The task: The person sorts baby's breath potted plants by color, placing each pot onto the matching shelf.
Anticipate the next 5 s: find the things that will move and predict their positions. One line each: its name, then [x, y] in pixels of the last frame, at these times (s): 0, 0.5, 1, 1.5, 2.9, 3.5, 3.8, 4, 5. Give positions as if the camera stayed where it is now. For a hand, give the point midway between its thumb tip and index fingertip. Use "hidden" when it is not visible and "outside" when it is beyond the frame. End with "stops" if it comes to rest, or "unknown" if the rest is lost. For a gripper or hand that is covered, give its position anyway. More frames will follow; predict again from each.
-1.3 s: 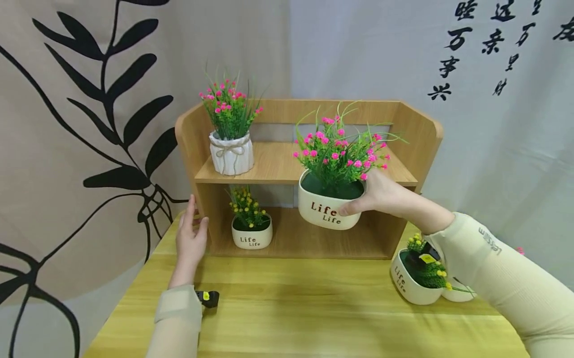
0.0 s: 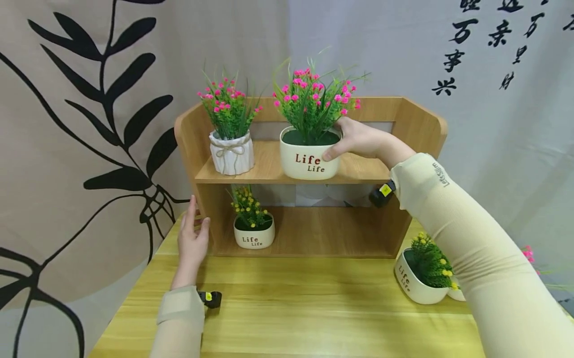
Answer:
right hand: [315, 141] [315, 135] [313, 135] [308, 138] [310, 144] [313, 140] [320, 136] [333, 138] [331, 267]

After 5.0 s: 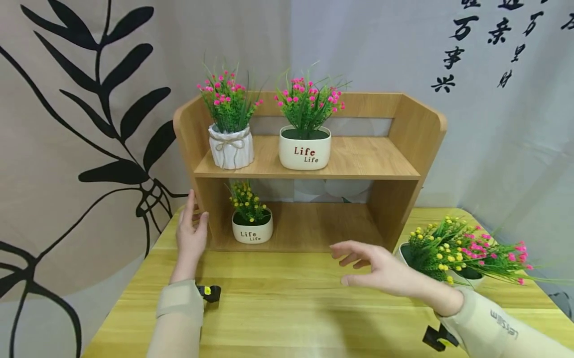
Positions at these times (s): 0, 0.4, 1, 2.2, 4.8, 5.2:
yellow baby's breath in cream oval pot: [427, 257] [427, 257] [427, 257] [418, 257] hidden [325, 267]
right hand: [330, 262] [352, 278] [409, 288] [407, 271] unknown

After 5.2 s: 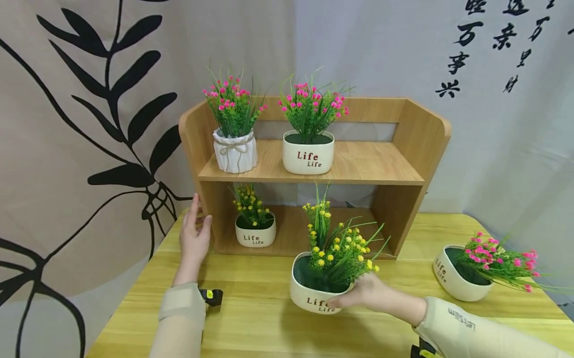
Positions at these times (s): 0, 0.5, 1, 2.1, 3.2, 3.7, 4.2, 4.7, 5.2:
yellow baby's breath in cream oval pot: [326, 272] [317, 270] [317, 258] [317, 234] [315, 228] [314, 225] stops
right hand: [322, 286] [314, 285] [314, 270] [313, 243] [312, 233] [312, 229] [312, 227] [312, 228] [318, 229]

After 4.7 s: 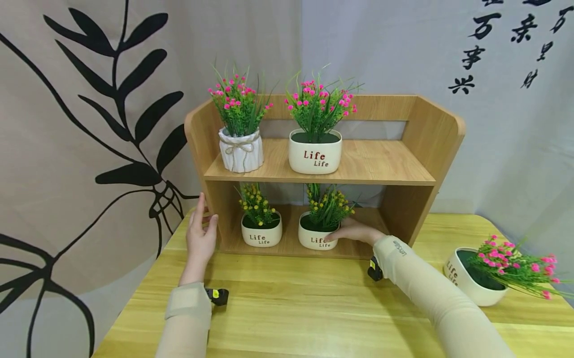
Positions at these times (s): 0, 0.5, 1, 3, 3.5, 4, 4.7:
right hand: [318, 228] [325, 229] [355, 237] unknown

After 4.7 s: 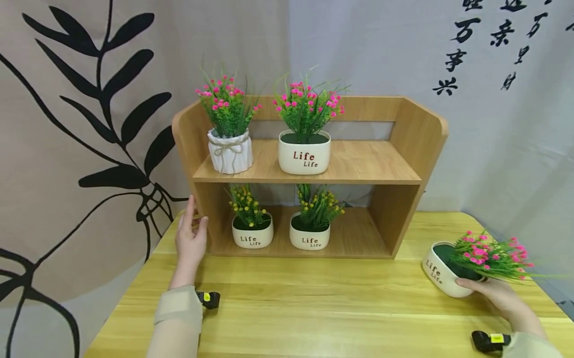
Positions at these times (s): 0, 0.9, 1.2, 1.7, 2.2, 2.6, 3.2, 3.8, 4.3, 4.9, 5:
leaning pink baby's breath in cream oval pot: [460, 263] [461, 262] [461, 262] [462, 261] [462, 257] [455, 251] [443, 244] [437, 239] [421, 243] [412, 238] [413, 234]
right hand: [459, 271] [461, 274] [457, 281] [457, 268] [457, 260] [451, 255] [439, 251] [435, 243] [423, 245] [412, 240] [413, 237]

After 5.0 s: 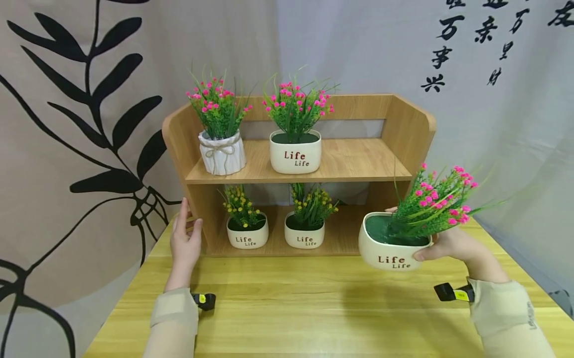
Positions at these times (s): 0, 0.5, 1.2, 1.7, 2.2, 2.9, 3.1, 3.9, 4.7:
leaning pink baby's breath in cream oval pot: [401, 229] [404, 197] [387, 156] [378, 146] [371, 147] [367, 146] [367, 144] [364, 138] [364, 138]
right hand: [404, 232] [406, 202] [384, 156] [375, 148] [369, 147] [370, 142] [368, 143] [371, 138] [377, 144]

